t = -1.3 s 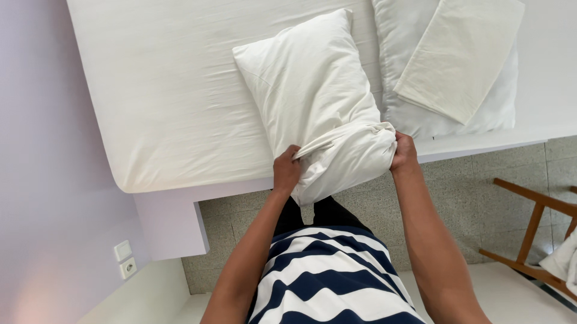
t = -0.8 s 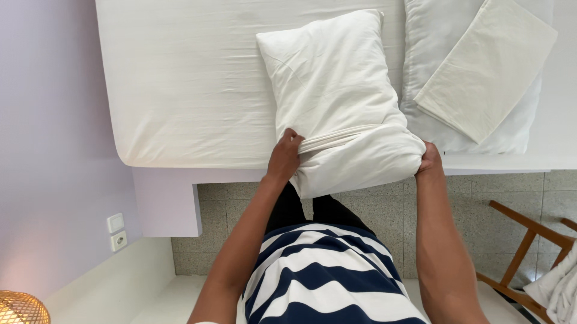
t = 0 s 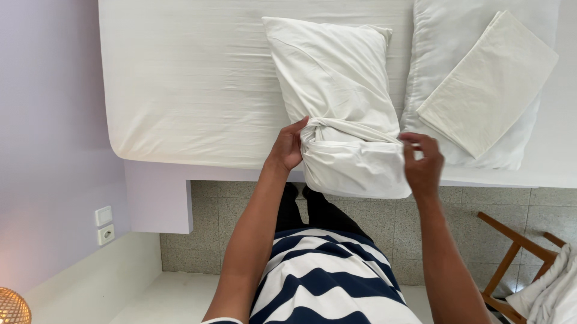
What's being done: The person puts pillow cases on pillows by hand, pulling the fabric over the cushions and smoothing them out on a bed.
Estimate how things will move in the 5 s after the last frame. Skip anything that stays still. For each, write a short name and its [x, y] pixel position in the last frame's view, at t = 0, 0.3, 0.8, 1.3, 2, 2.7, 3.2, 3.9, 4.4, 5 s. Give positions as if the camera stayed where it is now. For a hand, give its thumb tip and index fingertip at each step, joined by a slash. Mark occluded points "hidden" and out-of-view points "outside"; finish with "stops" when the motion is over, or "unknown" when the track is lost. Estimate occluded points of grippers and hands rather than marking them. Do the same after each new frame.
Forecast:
white pillow in a pillowcase: [341, 108] [339, 106] [333, 107] [325, 112] [327, 82] [313, 66] [307, 78] [314, 66] [312, 36] [297, 66]
left hand: [309, 119]/[320, 121] [312, 125]/[319, 122] [317, 146]/[322, 136] [291, 155]/[292, 144] [296, 89]/[300, 86] [267, 159]/[257, 141] [245, 180]/[249, 175] [277, 122]/[272, 123] [316, 162]/[326, 165] [268, 166]/[253, 145]
right hand: [404, 144]/[400, 136] [344, 132]/[351, 127] [337, 142]/[344, 136] [379, 164]/[387, 157] [392, 92]/[401, 86] [378, 156]/[375, 146] [360, 167]/[366, 158] [365, 120]/[366, 124] [252, 149]/[250, 130] [366, 151]/[374, 132]

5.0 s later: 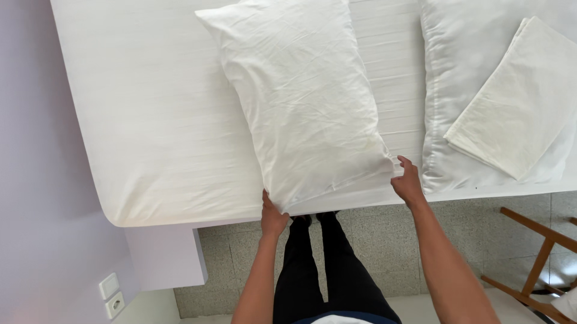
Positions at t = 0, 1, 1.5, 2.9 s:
white pillow in a pillowcase: [299, 97] [308, 110] [314, 123] [308, 135]
left hand: [284, 212]/[263, 190] [259, 186]/[257, 177] [253, 146]/[264, 147] [234, 126]/[213, 119]
right hand: [392, 182]/[396, 158] [411, 176]/[399, 182] [398, 136]/[388, 136] [372, 119]/[377, 100]

